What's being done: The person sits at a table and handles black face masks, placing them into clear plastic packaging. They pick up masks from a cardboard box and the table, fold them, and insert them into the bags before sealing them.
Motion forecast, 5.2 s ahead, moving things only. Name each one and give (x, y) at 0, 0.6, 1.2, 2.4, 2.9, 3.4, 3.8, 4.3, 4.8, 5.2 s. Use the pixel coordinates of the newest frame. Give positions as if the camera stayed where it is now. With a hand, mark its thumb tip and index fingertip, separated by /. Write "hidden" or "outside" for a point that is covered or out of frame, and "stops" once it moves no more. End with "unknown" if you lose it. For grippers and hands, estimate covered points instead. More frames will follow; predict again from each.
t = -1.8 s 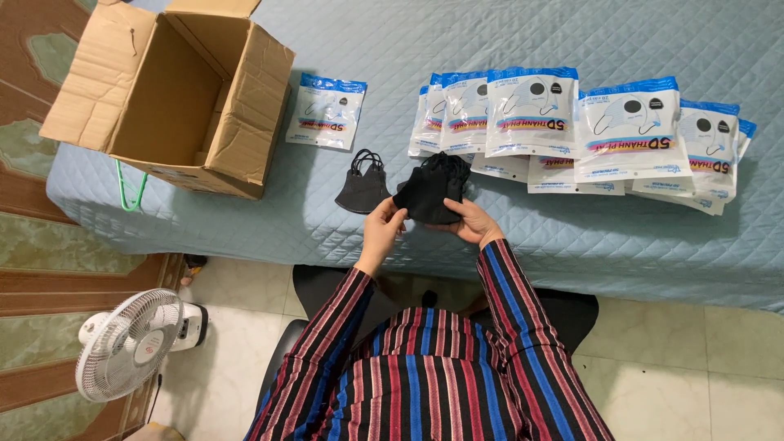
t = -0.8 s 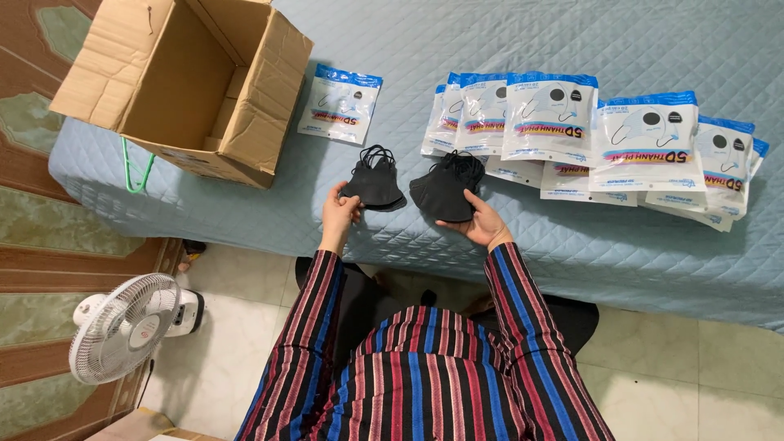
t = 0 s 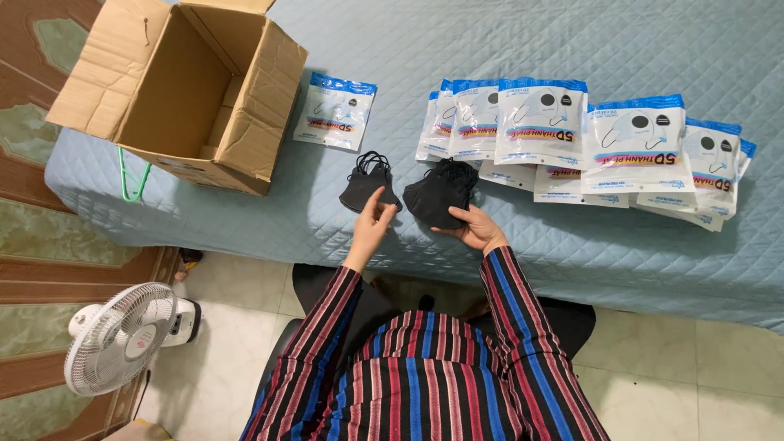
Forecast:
black face mask: hidden hidden (433, 198) (368, 184) (371, 192) stops
left hand: (393, 206)/(383, 189) (415, 217)/(401, 192) (412, 214)/(410, 197) (355, 197)/(344, 186) (359, 204)/(342, 190) (350, 203)/(337, 192) (401, 206)/(391, 186) (416, 212)/(399, 188) (411, 213)/(400, 196) (410, 215)/(400, 197)

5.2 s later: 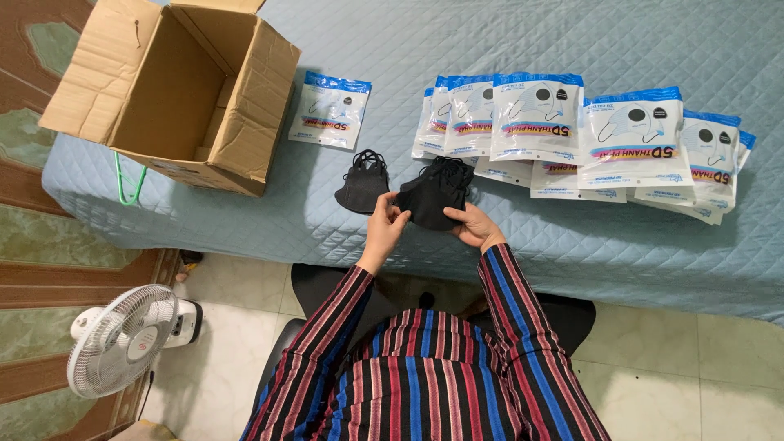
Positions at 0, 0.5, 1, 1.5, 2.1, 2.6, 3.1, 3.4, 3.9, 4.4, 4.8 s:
black face mask: (426, 200) (415, 193) (372, 183) (362, 188) stops
left hand: (407, 213)/(396, 195) (393, 204)/(389, 182) (357, 196)/(348, 181) (352, 203)/(340, 188) (346, 202)/(328, 191) (382, 219)/(349, 169) (381, 219)/(353, 172) stops
right hand: (443, 210)/(435, 197) (442, 208)/(433, 194) (444, 207)/(435, 193) (446, 207)/(436, 192) (446, 207)/(436, 192) (447, 207)/(435, 192) (453, 201)/(437, 194) (462, 191)/(438, 192) (457, 197)/(437, 197) (453, 202)/(438, 196) (459, 193)/(437, 194)

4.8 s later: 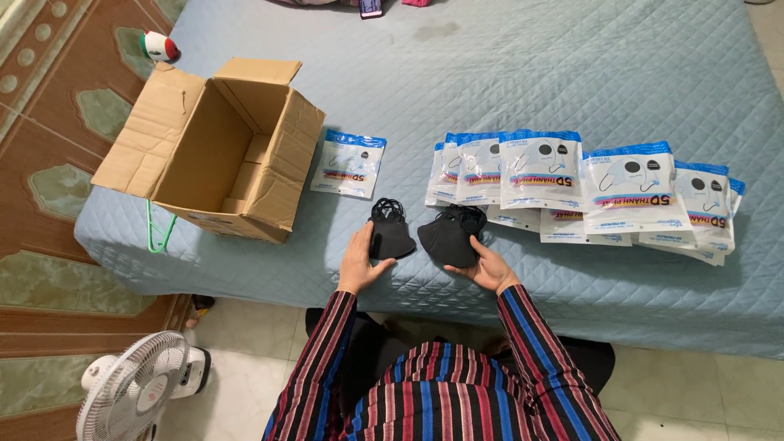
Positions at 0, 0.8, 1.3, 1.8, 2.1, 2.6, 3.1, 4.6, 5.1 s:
black face mask: hidden hidden (446, 236) (440, 228) (396, 215) (391, 233) stops
left hand: (397, 260)/(373, 221) (428, 251)/(412, 223) (429, 252)/(419, 236) (406, 238)/(407, 230) (365, 230)/(362, 218) (362, 242)/(359, 231) (374, 241)/(349, 218) (393, 258)/(362, 220) (395, 245)/(371, 216)
right hand: (471, 235)/(449, 236) (462, 239)/(444, 239) (460, 241)/(444, 238) (460, 242)/(446, 235) (460, 243)/(446, 235) (460, 243)/(448, 236) (460, 244)/(447, 235) (460, 246)/(449, 238) (457, 250)/(448, 236)

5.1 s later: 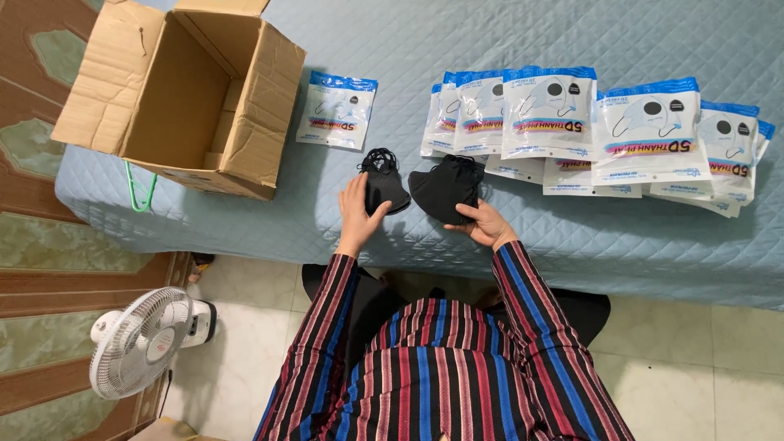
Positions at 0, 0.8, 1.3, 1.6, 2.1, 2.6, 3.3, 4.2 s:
black face mask: hidden hidden (423, 187) (382, 173) (378, 190) stops
left hand: (392, 202)/(365, 170) (418, 196)/(414, 172) (396, 186)/(394, 179) (360, 181)/(355, 174) (356, 195)/(350, 187) (388, 213)/(353, 172) (390, 214)/(357, 177) (389, 214)/(358, 178)

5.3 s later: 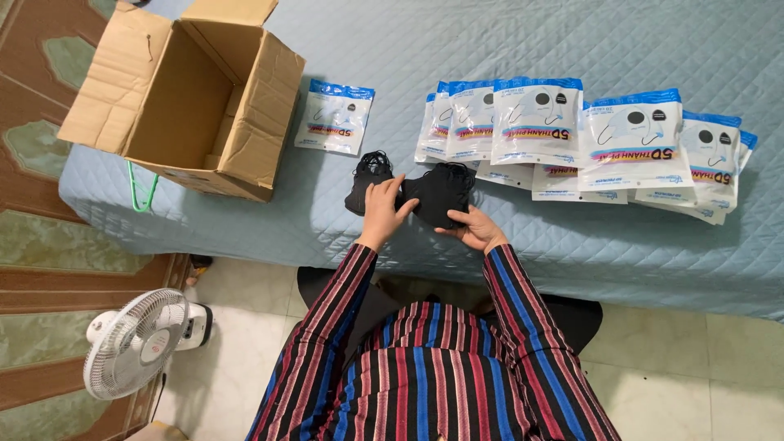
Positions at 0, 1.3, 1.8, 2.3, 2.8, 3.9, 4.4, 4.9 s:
black face mask: hidden hidden hidden hidden hidden (410, 183) (377, 182) (379, 189)
left hand: (418, 199)/(403, 174) (362, 188)/(357, 181) (356, 198)/(347, 188) (357, 197)/(348, 188) (424, 203)/(409, 177) (387, 193)/(384, 186) (357, 193)/(349, 184) (359, 201)/(351, 190)
right hand: (450, 212)/(443, 197) (453, 211)/(444, 197) (454, 210)/(445, 196) (453, 211)/(443, 197) (450, 214)/(442, 200) (452, 211)/(443, 196) (467, 190)/(443, 196) (463, 196)/(444, 198)

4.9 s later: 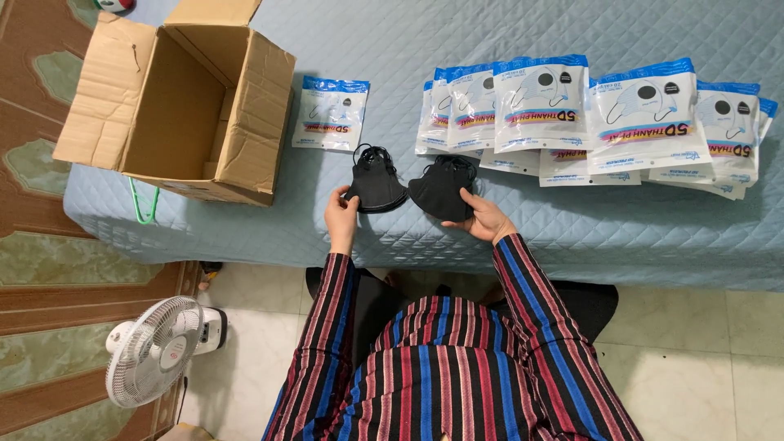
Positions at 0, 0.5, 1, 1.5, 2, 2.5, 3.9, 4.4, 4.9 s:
black face mask: hidden hidden hidden (432, 192) (420, 190) (372, 184) (376, 185) (368, 186) (368, 186)
left hand: (356, 198)/(348, 188) (402, 195)/(390, 176) (423, 202)/(409, 178) (412, 197)/(409, 193) (393, 193)/(394, 182) (346, 194)/(344, 186) (365, 194)/(363, 185) (416, 200)/(401, 175) (422, 204)/(411, 182)
right hand: (461, 187)/(442, 191) (457, 190)/(439, 191) (455, 191)/(437, 193) (455, 193)/(437, 191) (454, 195)/(438, 189) (455, 194)/(440, 189) (454, 195)/(439, 190) stops

